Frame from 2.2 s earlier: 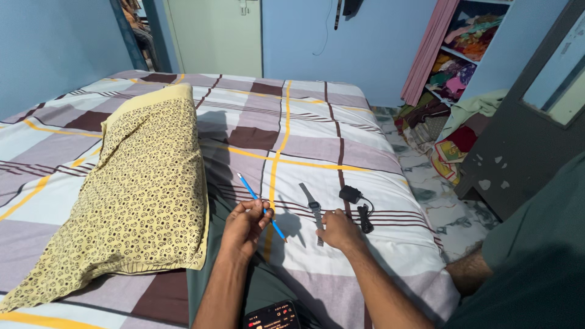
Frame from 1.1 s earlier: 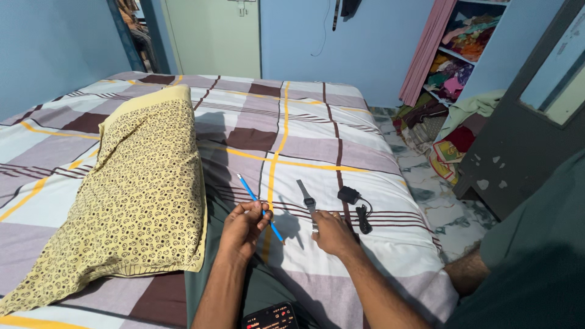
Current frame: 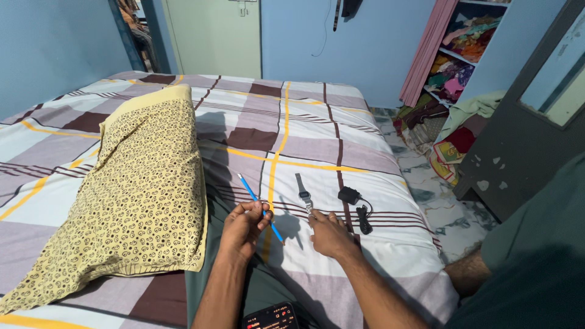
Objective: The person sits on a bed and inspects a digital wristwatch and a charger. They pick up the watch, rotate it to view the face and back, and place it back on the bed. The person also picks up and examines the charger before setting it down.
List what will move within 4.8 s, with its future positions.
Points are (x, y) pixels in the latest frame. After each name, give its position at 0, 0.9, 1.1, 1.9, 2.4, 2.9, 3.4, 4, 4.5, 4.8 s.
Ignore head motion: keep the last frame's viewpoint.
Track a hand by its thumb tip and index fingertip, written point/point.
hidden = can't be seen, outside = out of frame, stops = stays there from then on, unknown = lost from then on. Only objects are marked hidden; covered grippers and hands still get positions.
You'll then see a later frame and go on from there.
digital wristwatch with metal band: (304, 196) (311, 198) (313, 198) (312, 201) (311, 200) (324, 199) (322, 199) stops
right hand: (312, 239)/(310, 219) (325, 232)/(322, 222) (335, 227)/(323, 221) (322, 231)/(308, 227) (325, 231)/(313, 222) (327, 233)/(324, 232) (316, 230)/(314, 222) (314, 231)/(314, 222) (317, 223)/(317, 224) (311, 218)/(313, 219)

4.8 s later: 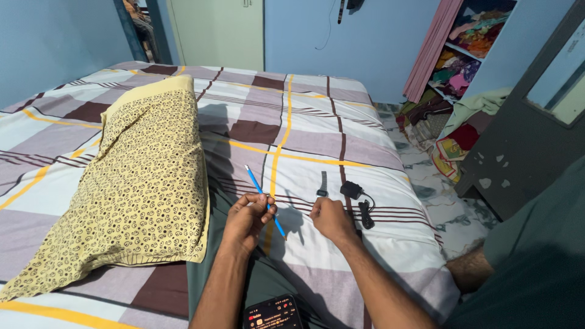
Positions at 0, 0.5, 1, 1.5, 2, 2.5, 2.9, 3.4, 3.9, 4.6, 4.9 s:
digital wristwatch with metal band: (322, 193) (321, 195) (323, 189) (323, 189) (324, 186) (325, 179) (325, 173) (325, 172) (324, 180) stops
right hand: (314, 212)/(315, 212) (311, 224)/(307, 221) (320, 227)/(315, 218) (330, 225)/(316, 218) (330, 225)/(319, 212) (331, 221)/(324, 202) (330, 215)/(324, 195) (326, 210)/(325, 196) (328, 220)/(328, 204) stops

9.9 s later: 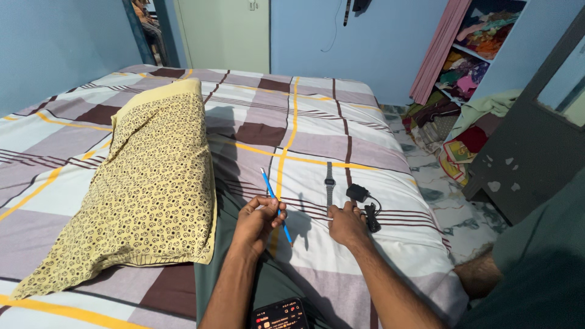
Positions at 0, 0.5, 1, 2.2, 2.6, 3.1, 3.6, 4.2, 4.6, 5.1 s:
digital wristwatch with metal band: (330, 183) (329, 189) (329, 190) (328, 205) (328, 194) (328, 188) (327, 188) (327, 189) (327, 195) (325, 204)
right hand: (329, 224)/(329, 214) (330, 222)/(329, 221) (332, 225)/(330, 224) (332, 250)/(325, 243) (338, 234)/(327, 228) (335, 224)/(324, 207) (333, 225)/(321, 218) (331, 227)/(322, 221) (326, 220)/(330, 220) (332, 237)/(324, 241)

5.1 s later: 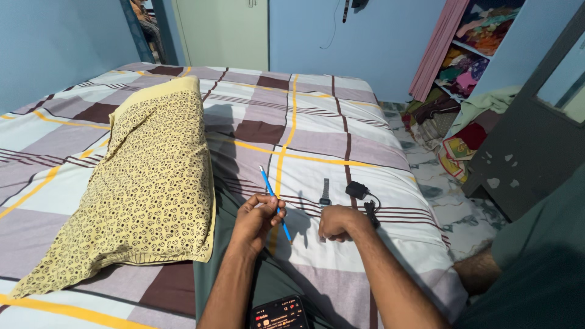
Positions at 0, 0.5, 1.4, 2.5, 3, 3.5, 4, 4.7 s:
digital wristwatch with metal band: (324, 201) (325, 202) (325, 195) (327, 189) stops
right hand: (332, 235)/(324, 238) (343, 244)/(319, 236) (330, 235)/(330, 219) (330, 226)/(325, 227) stops

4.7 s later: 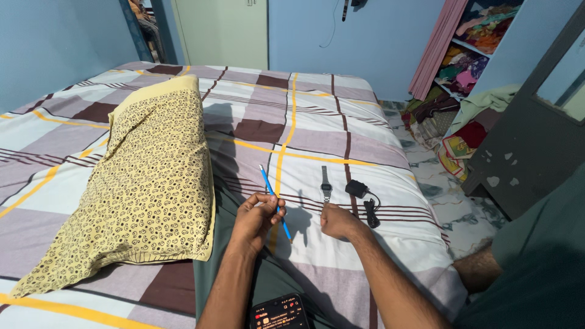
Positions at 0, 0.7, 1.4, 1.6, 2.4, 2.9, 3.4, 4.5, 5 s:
black charger with bundled cable: (362, 196) (362, 196) (362, 196) (362, 196) (362, 196) (362, 196) (357, 188) (367, 209) (356, 216)
right hand: (328, 226)/(326, 226) (328, 227)/(326, 226) (328, 227)/(325, 227) (328, 227)/(326, 226) (326, 225)/(323, 225) (324, 224)/(321, 226) (354, 211)/(350, 194) (380, 154)/(384, 152) (371, 170)/(373, 178)

